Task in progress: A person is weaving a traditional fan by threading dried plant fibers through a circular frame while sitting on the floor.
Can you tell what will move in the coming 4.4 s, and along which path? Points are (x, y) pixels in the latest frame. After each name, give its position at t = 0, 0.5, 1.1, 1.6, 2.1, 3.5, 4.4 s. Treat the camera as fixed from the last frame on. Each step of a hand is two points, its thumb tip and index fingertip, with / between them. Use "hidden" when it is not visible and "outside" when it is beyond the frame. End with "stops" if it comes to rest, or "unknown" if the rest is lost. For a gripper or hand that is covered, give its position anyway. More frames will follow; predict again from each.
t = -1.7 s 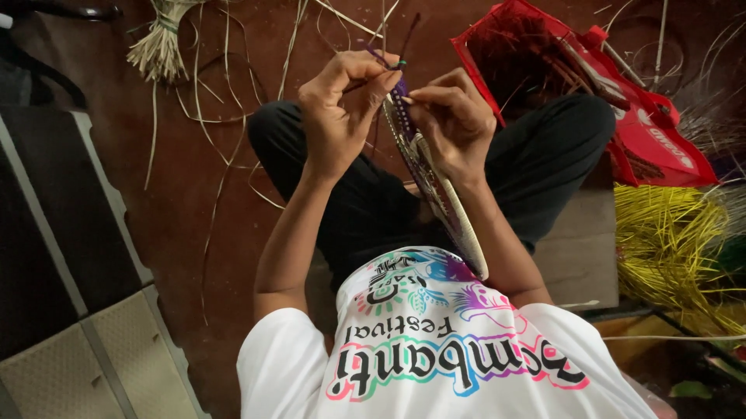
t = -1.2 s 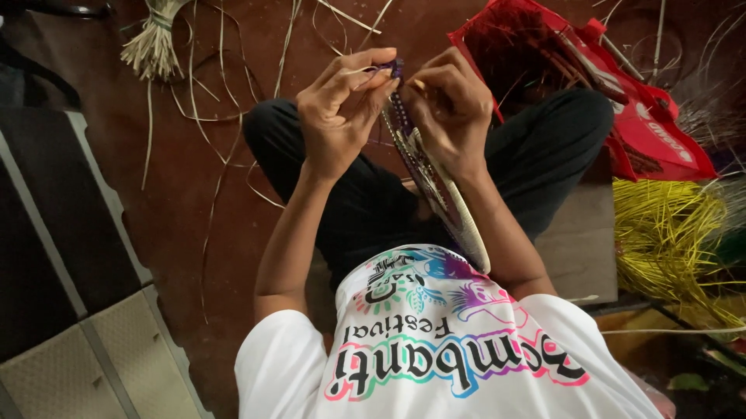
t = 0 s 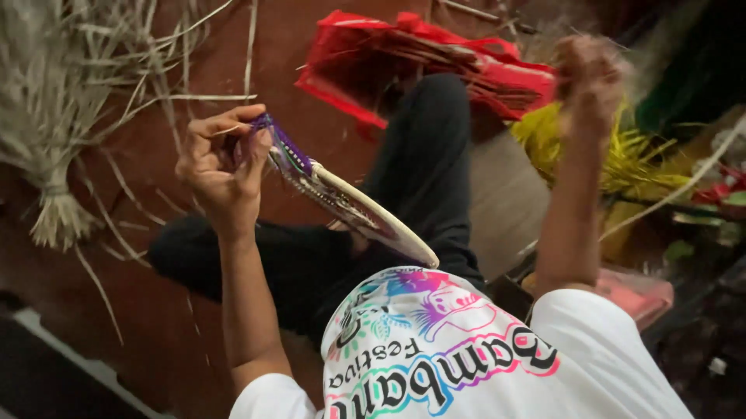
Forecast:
round woven fan with purple trim: (356, 209) (367, 216) (359, 214) (366, 205) (336, 232) (352, 243) (333, 245)
dark knife: hidden hidden (632, 120) (497, 198) (441, 227) stops
left hand: (263, 134)/(239, 133) (288, 139)/(263, 145) (260, 145)/(240, 119) (261, 137)/(247, 118) (244, 180)/(228, 163) (251, 196)/(240, 185) (244, 208)/(229, 203)

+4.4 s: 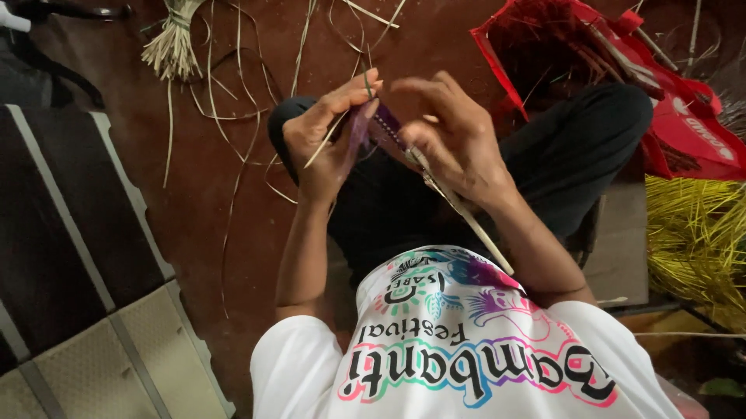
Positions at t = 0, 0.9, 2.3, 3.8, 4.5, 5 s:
right hand: (404, 127)/(396, 101) (409, 140)/(379, 110) (392, 118)/(384, 108) (377, 128)/(384, 104) (374, 126)/(393, 114) (399, 129)/(400, 121)

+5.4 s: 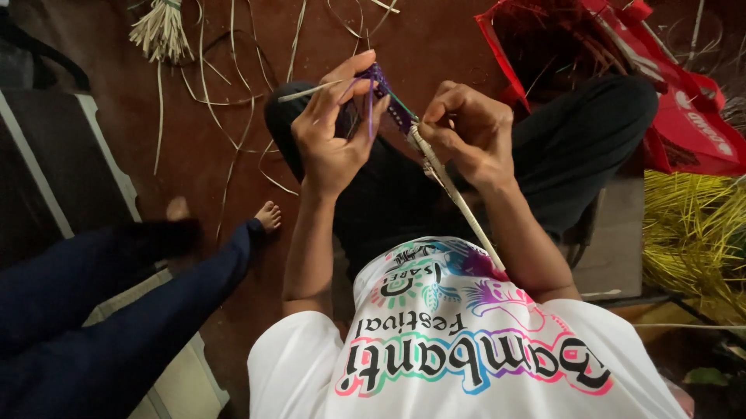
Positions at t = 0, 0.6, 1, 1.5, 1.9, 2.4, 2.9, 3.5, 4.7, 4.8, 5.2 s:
left hand: (387, 99)/(369, 84) (368, 92)/(355, 89) (369, 94)/(356, 91) (369, 102)/(357, 93) (357, 99)/(349, 90) (384, 112)/(376, 116) (373, 90)/(358, 89) (370, 84)/(358, 87) (366, 87)/(354, 88) (361, 86)/(348, 87) (362, 89)/(351, 94)
right hand: (428, 134)/(430, 123) (396, 111)/(384, 93) (401, 118)/(384, 94) (396, 107)/(387, 100) (384, 107)/(378, 100) (384, 108)/(375, 95) (382, 105)/(378, 96) (388, 101)/(380, 98) (375, 116)/(383, 105) stops

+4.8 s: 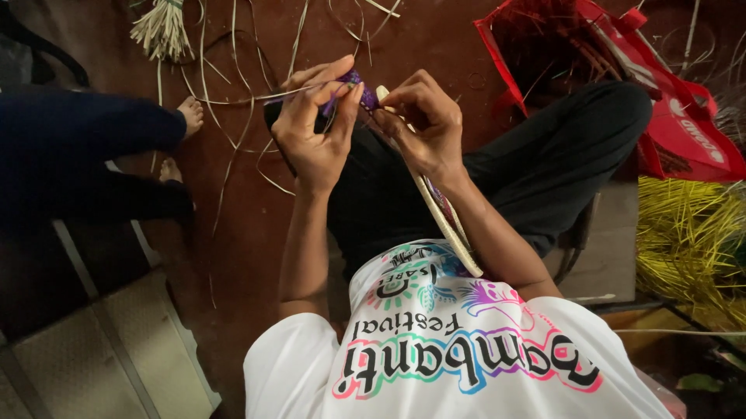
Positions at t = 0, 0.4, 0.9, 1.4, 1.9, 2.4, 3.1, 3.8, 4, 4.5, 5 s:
round woven fan with purple trim: (431, 192) (431, 193) (435, 189) (436, 186) (451, 182) (477, 198) (483, 203) (441, 171) (433, 168) (450, 184) (459, 181)
left hand: (363, 88)/(350, 89) (363, 91)/(353, 96) (376, 100)/(363, 93) (377, 97)/(340, 96) (403, 83)/(385, 47) (461, 99)/(455, 50) (481, 125)/(475, 67) (393, 63)/(391, 45) (371, 61)/(368, 37) (373, 69)/(374, 52) (388, 70)/(391, 60)
right hand: (375, 119)/(383, 109) (375, 116)/(383, 107) (381, 104)/(392, 105) (411, 121)/(417, 123) (451, 90)/(446, 83) (454, 107)/(469, 76) (463, 124)/(471, 112) (455, 120)/(439, 79) (425, 162)/(413, 112) (465, 168)/(427, 141) (458, 128)/(444, 102)

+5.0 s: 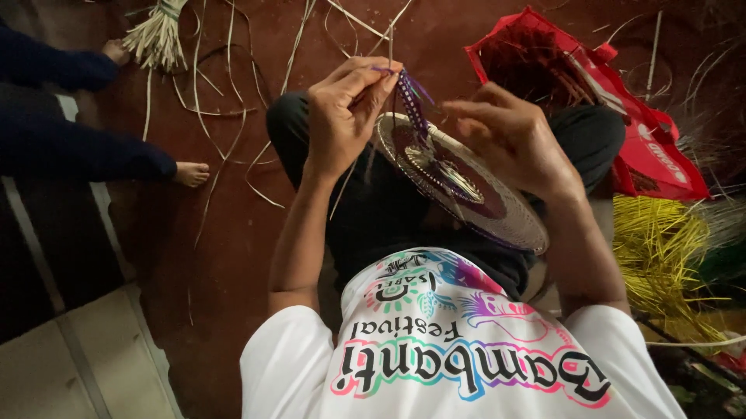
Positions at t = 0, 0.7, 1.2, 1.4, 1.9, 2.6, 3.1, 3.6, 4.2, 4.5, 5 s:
round woven fan with purple trim: (457, 183) (455, 185) (448, 209) (450, 215) (460, 218) (472, 219) (493, 201) (500, 202) (489, 202) (471, 193) (443, 134)
left hand: (394, 77)/(397, 69) (396, 95)/(396, 82) (400, 128)/(405, 130) (403, 135)/(410, 133) (436, 124)/(440, 124) (446, 146)/(463, 147) (512, 102)/(522, 87) (512, 103)/(528, 98) (502, 99)/(509, 65) (458, 81)/(465, 48) (420, 50)/(430, 19)
right hand: (456, 133)/(444, 110) (424, 120)/(412, 96) (427, 156)/(419, 134) (432, 164)/(423, 143) (429, 151)/(434, 133) (437, 158)/(447, 139) (499, 121)/(506, 101) (508, 121)/(517, 102) (476, 121)/(486, 98) (472, 113)/(472, 91) (463, 118)/(460, 99)

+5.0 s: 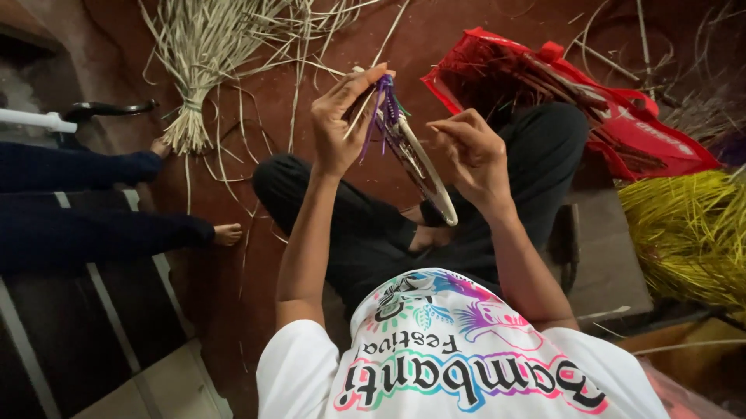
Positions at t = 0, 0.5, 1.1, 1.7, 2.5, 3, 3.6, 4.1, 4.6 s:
round woven fan with purple trim: (417, 161) (384, 159) (372, 160) (372, 162) (370, 165) (372, 168) (399, 188) (409, 188) (411, 189)
left hand: (382, 94)/(383, 68) (338, 88)/(336, 70) (307, 76)/(310, 66) (313, 85)/(310, 70) (317, 98)/(312, 78) (320, 105)/(316, 89) (340, 113)/(335, 95) (350, 119)/(345, 96) (353, 113)/(348, 93)
right hand: (435, 143)/(428, 127) (412, 164)/(405, 147) (394, 153)/(388, 135) (391, 159)/(385, 143) (393, 173)/(385, 154) (391, 180)/(385, 165) (412, 145)/(400, 134) (375, 131)/(382, 134) (374, 121)/(379, 119)

